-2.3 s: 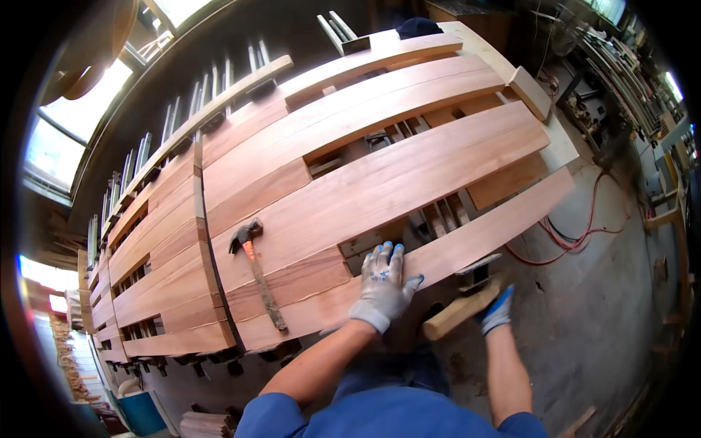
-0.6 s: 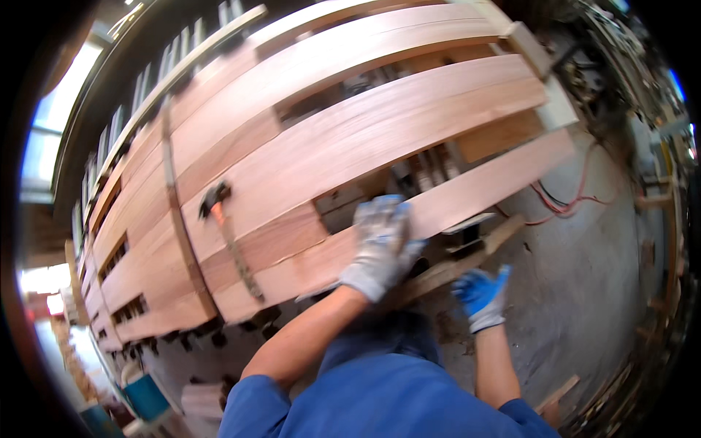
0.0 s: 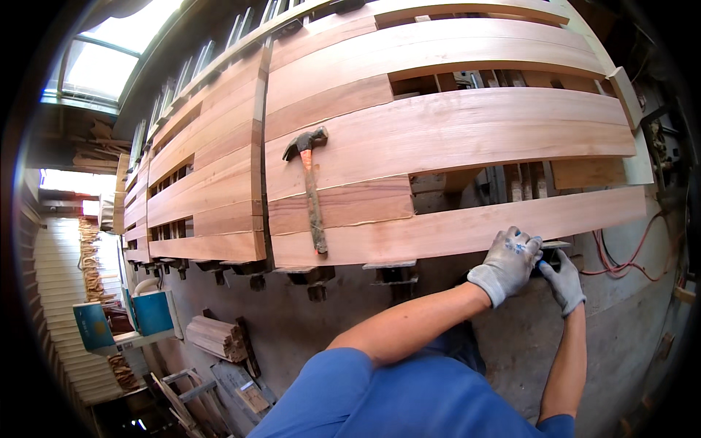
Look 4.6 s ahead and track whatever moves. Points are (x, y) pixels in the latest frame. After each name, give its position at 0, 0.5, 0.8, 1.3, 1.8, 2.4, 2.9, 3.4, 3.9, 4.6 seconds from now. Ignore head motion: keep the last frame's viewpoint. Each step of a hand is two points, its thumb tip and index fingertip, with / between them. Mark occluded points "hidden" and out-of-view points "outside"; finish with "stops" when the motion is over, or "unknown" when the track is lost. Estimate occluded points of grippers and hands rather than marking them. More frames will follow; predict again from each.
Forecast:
wooden clamp-turning handle: (519, 281) (519, 281) (519, 281) (528, 296) stops
metal bar clamp: (547, 254) (543, 263) (547, 269) stops
left hand: (536, 255)/(534, 243) (531, 264)/(534, 252) (529, 280)/(534, 261) (479, 285)/(486, 243) (478, 229)/(488, 198) (477, 229)/(486, 198) (398, 311)/(395, 301) (385, 275)/(379, 253) (387, 280)/(378, 256) (384, 286)/(374, 261)
right hand: (538, 266)/(547, 252) (533, 265)/(531, 254) (543, 271)/(545, 262) (571, 292)/(582, 284) (598, 213)/(605, 202) (565, 189)/(573, 197) (468, 264)/(471, 272) (452, 237)/(439, 221) (456, 230)/(433, 220) (455, 219)/(426, 216)

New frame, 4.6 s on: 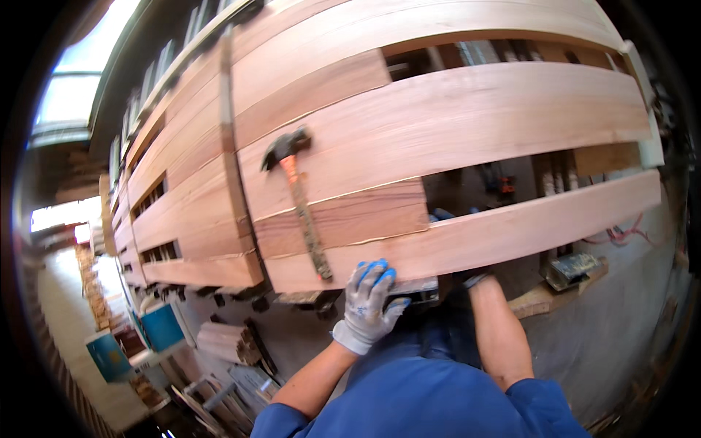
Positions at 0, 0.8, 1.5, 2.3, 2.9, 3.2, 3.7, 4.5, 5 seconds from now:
left hand: (401, 304)/(388, 279) (394, 251)/(387, 240) (393, 248)/(385, 237) (360, 306)/(365, 293) (288, 254)/(291, 238) (285, 254)/(288, 238) (284, 257)/(290, 243) (301, 295)/(279, 283) (380, 271)/(371, 251)
right hand: (470, 214)/(437, 212) (480, 232)/(471, 218) (486, 225)/(470, 215) unknown

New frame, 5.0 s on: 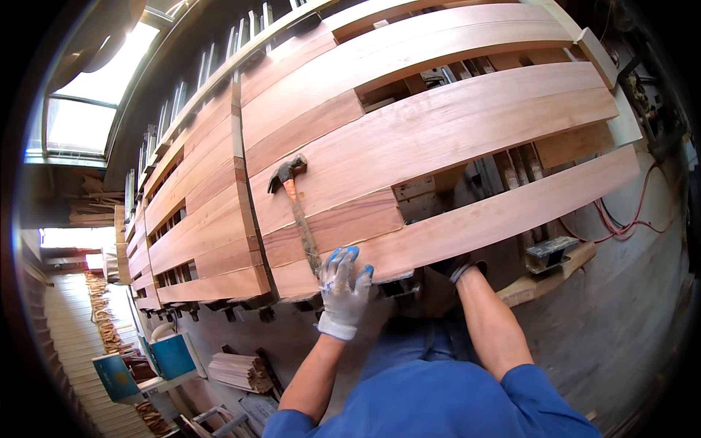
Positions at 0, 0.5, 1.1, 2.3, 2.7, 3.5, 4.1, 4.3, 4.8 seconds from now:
wooden clamp-turning handle: (543, 281) (543, 281) (543, 281) (543, 281) (543, 281) (534, 289) (440, 321) (420, 310) (416, 304)
left hand: (365, 269)/(356, 251) (373, 269)/(371, 250) (376, 276)/(375, 257) (381, 239)/(378, 224) (399, 249)/(391, 232) (482, 323)/(492, 289) (391, 342)/(396, 314) (372, 337)/(375, 310) (374, 324)/(374, 301)
right hand: (415, 247)/(415, 227) (416, 240)/(408, 235) (436, 233)/(414, 234) (504, 314)/(502, 315) (520, 306)/(515, 310) (575, 248)/(564, 251) (513, 289)/(500, 289) (487, 267)/(477, 268) (474, 266)/(467, 263)

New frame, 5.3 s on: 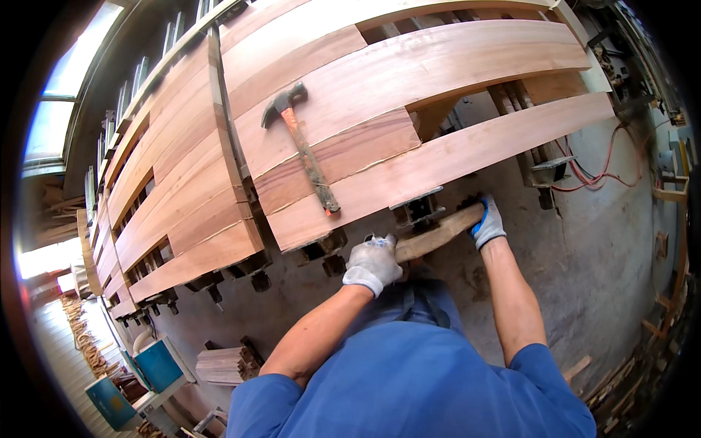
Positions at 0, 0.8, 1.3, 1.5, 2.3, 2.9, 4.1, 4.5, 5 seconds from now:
wooden clamp-turning handle: (434, 237) (440, 251) (357, 269) (360, 258) (359, 264) (357, 267) (345, 271) (344, 273) (403, 283)
left hand: (393, 264)/(389, 245) (406, 284)/(400, 268) (315, 298)/(314, 282) (316, 283)/(313, 268) (319, 281)/(320, 260) (328, 280)/(324, 258) (313, 291)/(317, 274) (311, 295)/(310, 280) (368, 308)/(367, 280)
right hand: (480, 191)/(470, 190) (483, 198)/(476, 201) (407, 224)/(396, 227) (416, 214)/(406, 215) (418, 234)/(418, 233) (415, 242)/(419, 241) (382, 264)/(387, 249) (376, 260)/(379, 243) (441, 278)/(447, 262)

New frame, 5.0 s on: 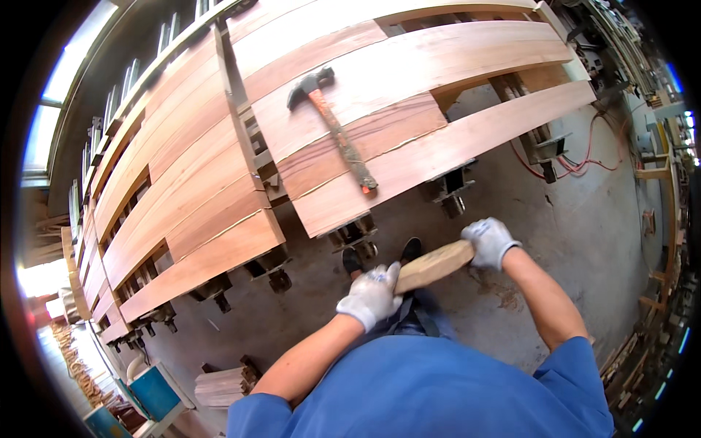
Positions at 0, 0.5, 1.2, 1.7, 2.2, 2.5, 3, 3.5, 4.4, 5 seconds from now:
wooden clamp-turning handle: (432, 266) (439, 221) (436, 225) (436, 216) (454, 212) stops
blue and grey work glove: hidden hidden hidden hidden (444, 271) (441, 290) (428, 229) (482, 284) (489, 271) (471, 254)
left hand: (399, 297)/(394, 268) (418, 256)/(406, 225) (402, 256)/(396, 236) (408, 250)/(404, 222) (458, 246)/(461, 236) (459, 257)/(453, 267) (465, 208)/(459, 221) (514, 291)/(521, 276) (472, 320)/(501, 306) (473, 313)/(500, 300)
right hand: (465, 259)/(468, 243) (473, 209)/(474, 194) (472, 211)/(472, 194) (468, 206)/(474, 191) (475, 263)/(456, 249) (474, 281)/(455, 266) (493, 337)/(489, 321) (503, 319)/(505, 306) (518, 280)/(495, 275) (494, 268)/(475, 273)

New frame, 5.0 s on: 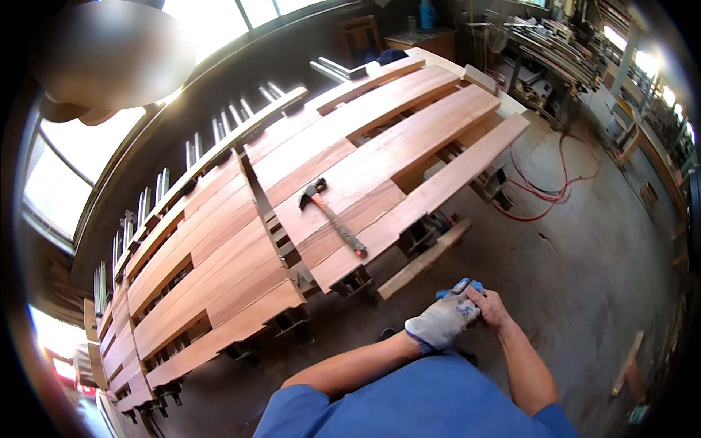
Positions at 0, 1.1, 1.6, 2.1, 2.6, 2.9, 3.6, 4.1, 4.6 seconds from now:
blue and grey work glove: (460, 289) (375, 173) (375, 173) (375, 173) hidden hidden hidden hidden hidden
blue and grey work glove: (442, 320) (341, 175) (341, 175) (341, 175) hidden hidden hidden hidden hidden
left hand: (466, 323)/(484, 304) outside/(398, 429) (445, 346)/(454, 349) (389, 354)/(391, 352) (477, 340)/(477, 334) (504, 337)/(500, 337) (606, 365)/(602, 365) (577, 389)/(572, 387) (626, 403)/(625, 400)
right hand: (473, 285)/(462, 297) (409, 194)/(416, 191) (475, 377)/(475, 389) (456, 413)/(443, 422) (502, 432)/(493, 432) outside outside outside outside

